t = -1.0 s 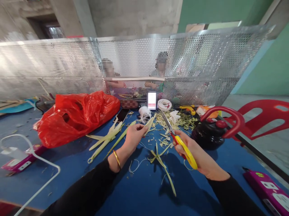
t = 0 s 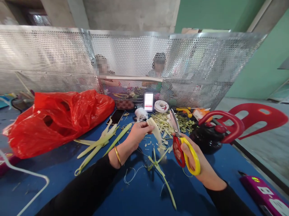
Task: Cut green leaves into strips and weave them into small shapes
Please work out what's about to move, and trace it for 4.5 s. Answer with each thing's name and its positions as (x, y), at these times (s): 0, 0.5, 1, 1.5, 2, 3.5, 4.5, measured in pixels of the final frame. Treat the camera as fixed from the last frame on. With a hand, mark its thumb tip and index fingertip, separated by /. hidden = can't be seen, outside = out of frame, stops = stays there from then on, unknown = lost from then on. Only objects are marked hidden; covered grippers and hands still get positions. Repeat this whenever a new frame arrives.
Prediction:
red and yellow scissors: (180, 142) (187, 140) (188, 137) (179, 142) (181, 144) (174, 144) (174, 144)
pale green leaf strip: (155, 129) (166, 139) (151, 120) (156, 123) (154, 122) (157, 147) (158, 147)
left hand: (155, 128)/(154, 131) (162, 137)/(162, 138) (147, 121)/(146, 120) (149, 123)/(149, 123) (148, 121)/(147, 121) (159, 153)/(156, 154) (162, 159)/(159, 160)
right hand: (178, 142)/(174, 137) (175, 143)/(179, 135) (183, 138)/(182, 132) (175, 142)/(171, 139) (182, 148)/(184, 147) (167, 156)/(163, 152) (162, 162)/(161, 167)

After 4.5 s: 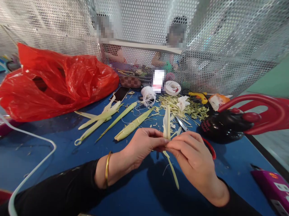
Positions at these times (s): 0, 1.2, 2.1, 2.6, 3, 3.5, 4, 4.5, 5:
left hand: (170, 141)/(166, 142) (171, 141)/(168, 143) (171, 141)/(172, 143) (174, 146)/(174, 144) (171, 140)/(170, 140) (173, 138)/(172, 143) (173, 141)/(176, 143) (171, 140)/(171, 145) (168, 138)/(168, 143)
right hand: (170, 144)/(168, 148) (174, 143)/(170, 148) (173, 141)/(175, 147) (171, 140)/(179, 141) (173, 141)/(171, 141) (174, 141)/(172, 144) (170, 137)/(170, 139) (169, 140)/(169, 139) (173, 140)/(170, 141)

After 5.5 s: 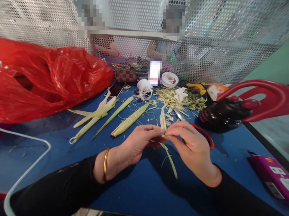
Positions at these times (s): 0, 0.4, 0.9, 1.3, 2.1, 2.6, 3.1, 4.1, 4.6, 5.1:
red and yellow scissors: (183, 119) (183, 119) (183, 119) (183, 119) (183, 119) (183, 119) (189, 125) (185, 126) (183, 134) (179, 135)
pale green leaf strip: (163, 122) (163, 122) (170, 120) (169, 122) (175, 125) (172, 126) (162, 117) (150, 105) (155, 108) (156, 110)
left hand: (169, 131)/(166, 135) (168, 133)/(166, 135) (171, 135)/(172, 133) (168, 132)/(162, 122) (167, 130)/(165, 133) (165, 131)/(164, 133) (160, 121)/(157, 123) (148, 111)/(147, 111) (152, 113)/(151, 114) (154, 115)/(149, 116)
right hand: (169, 134)/(167, 138) (167, 134)/(169, 138) (166, 133)/(168, 128) (165, 136)/(166, 133) (167, 130)/(167, 131) (164, 131)/(164, 133) (193, 132)/(193, 128) (181, 135)/(178, 121) (179, 145)/(175, 128) (175, 144)/(171, 129)

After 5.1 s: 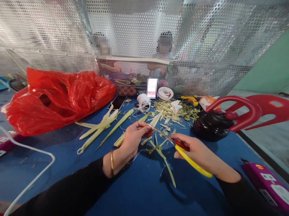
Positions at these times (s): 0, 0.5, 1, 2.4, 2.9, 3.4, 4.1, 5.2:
red and yellow scissors: (175, 143) (174, 143) (189, 126) (181, 132) (177, 134) (176, 151) (167, 147) (187, 141)
pale green leaf strip: (154, 122) (154, 123) (151, 127) hidden hidden hidden hidden hidden
piece of white thread: (135, 158) (135, 158) (135, 158) (131, 156) (127, 146) (130, 142) (139, 137) hidden
left hand: (152, 127)/(148, 127) (152, 126)/(146, 124) (151, 125)/(150, 125) (134, 141)/(137, 141) (121, 133)/(121, 132) (118, 110)/(118, 108) (130, 109)/(131, 107) (142, 120)/(142, 116)
right hand: (172, 153)/(168, 139) (171, 152)/(168, 141) (186, 131)/(190, 123) (180, 136)/(182, 128) (176, 143)/(173, 133) (172, 165)/(166, 142) (169, 152)/(165, 141) (153, 139)/(150, 141)

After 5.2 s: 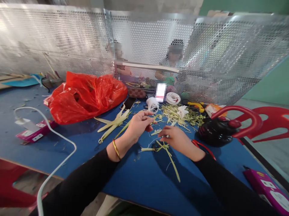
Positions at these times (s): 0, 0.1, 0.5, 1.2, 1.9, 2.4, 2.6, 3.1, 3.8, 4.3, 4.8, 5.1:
pale green leaf strip: hidden hidden hidden (171, 136) (171, 139) (171, 140) (170, 140) (174, 137) (175, 135) (170, 141) stops
woven leaf figure with long tail: (168, 152) (168, 152) (168, 152) (168, 152) (168, 152) (168, 152) (168, 152) (168, 152) (170, 148) (173, 149) (171, 148) (169, 149)
left hand: (154, 119)/(154, 116) (151, 120)/(151, 118) (151, 122)/(151, 120) (170, 133)/(167, 134) (173, 138)/(170, 140) (172, 139)/(168, 139) (172, 141)/(168, 140) (166, 136)/(165, 137) (166, 143)/(166, 144) (172, 145)/(173, 143) (173, 141)/(173, 144) (172, 141)/(171, 142)
right hand: (162, 137)/(159, 138) (157, 139)/(155, 140) (156, 132)/(156, 136) (179, 135)/(176, 134) (172, 140)/(171, 142) (174, 141)/(173, 143) (173, 142)/(172, 143) (179, 139)/(176, 139) (178, 137)/(177, 137) (175, 142)/(173, 143) (177, 141)/(175, 142) (175, 142)/(173, 143)

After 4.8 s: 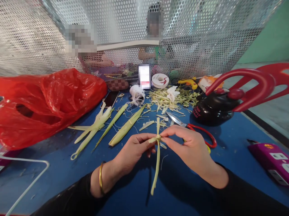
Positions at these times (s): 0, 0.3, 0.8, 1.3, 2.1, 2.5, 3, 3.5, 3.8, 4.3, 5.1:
woven leaf figure with long tail: (158, 148) (157, 149) (156, 150) (155, 150) (164, 139) (163, 138) (162, 138) (161, 139) (160, 140) (160, 140) (161, 142)
left hand: (160, 138)/(162, 141) (158, 139)/(158, 139) (160, 141)/(158, 143) (159, 139)/(159, 145) (159, 140)/(159, 145) (161, 143)/(161, 143) (161, 142)/(158, 144) stops
right hand: (164, 137)/(162, 139) (162, 138)/(160, 140) (162, 140)/(160, 142) (161, 140)/(161, 142) (161, 139)/(160, 142) (162, 136)/(162, 141) (160, 137)/(161, 141) (162, 137)/(161, 141) (162, 136)/(162, 141) (161, 136)/(162, 143) (161, 138)/(161, 144)

